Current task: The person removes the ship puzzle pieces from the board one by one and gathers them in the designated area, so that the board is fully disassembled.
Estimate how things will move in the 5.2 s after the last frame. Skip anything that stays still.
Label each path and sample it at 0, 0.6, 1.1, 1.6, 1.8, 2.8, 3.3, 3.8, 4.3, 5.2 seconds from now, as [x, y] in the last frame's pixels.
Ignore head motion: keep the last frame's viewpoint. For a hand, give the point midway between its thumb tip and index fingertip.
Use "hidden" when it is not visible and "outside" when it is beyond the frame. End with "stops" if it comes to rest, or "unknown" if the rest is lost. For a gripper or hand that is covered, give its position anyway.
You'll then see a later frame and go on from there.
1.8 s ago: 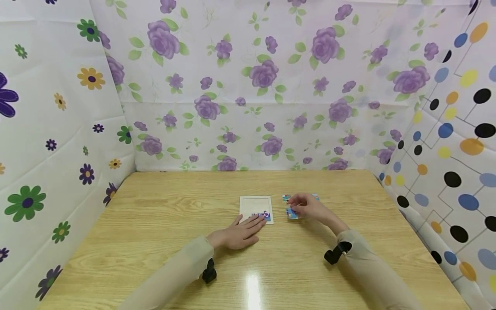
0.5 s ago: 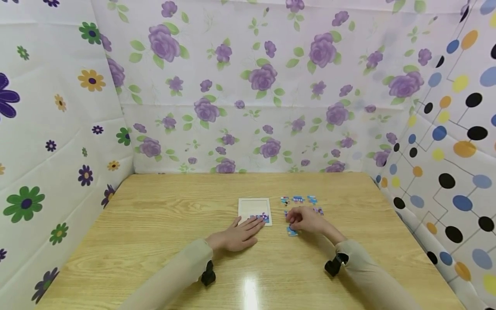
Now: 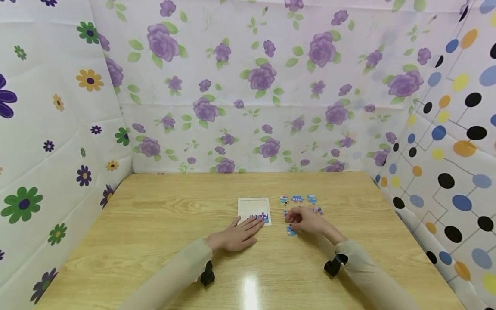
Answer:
blue and purple puzzle piece: [253, 217] [253, 217] [253, 217] [253, 217] [253, 217] [253, 217] [253, 220] [252, 220] [255, 209] [269, 213]
right hand: [284, 222] [279, 214] [274, 212] [270, 209] [268, 208] [259, 212] [251, 215] [250, 216] [250, 206] [265, 205]

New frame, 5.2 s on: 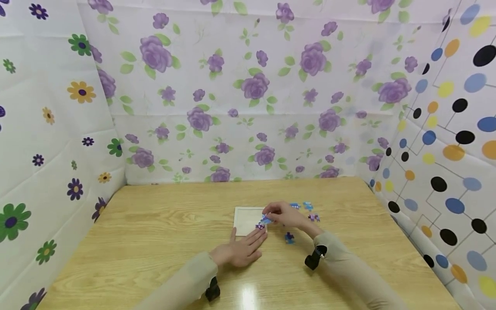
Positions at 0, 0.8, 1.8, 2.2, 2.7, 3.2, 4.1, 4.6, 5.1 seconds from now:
blue and purple puzzle piece: [266, 220] [280, 223] [295, 224] [301, 229] [304, 237] stops
right hand: [261, 212] [274, 214] [291, 216] [296, 220] [299, 230] [300, 231] [300, 228] [284, 221] [268, 221]

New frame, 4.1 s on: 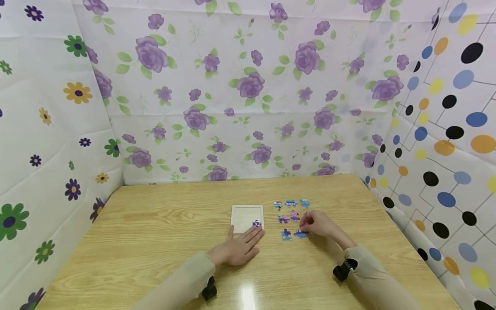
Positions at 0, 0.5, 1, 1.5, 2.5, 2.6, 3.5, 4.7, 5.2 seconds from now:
blue, purple and white puzzle piece: [257, 224] [257, 224] [257, 224] [257, 224] [259, 222] [259, 219] [273, 214] [292, 218] [304, 222]
right hand: [296, 225] [280, 218] [265, 218] [256, 221] [257, 219] [258, 216] [270, 211] [290, 214] [301, 218]

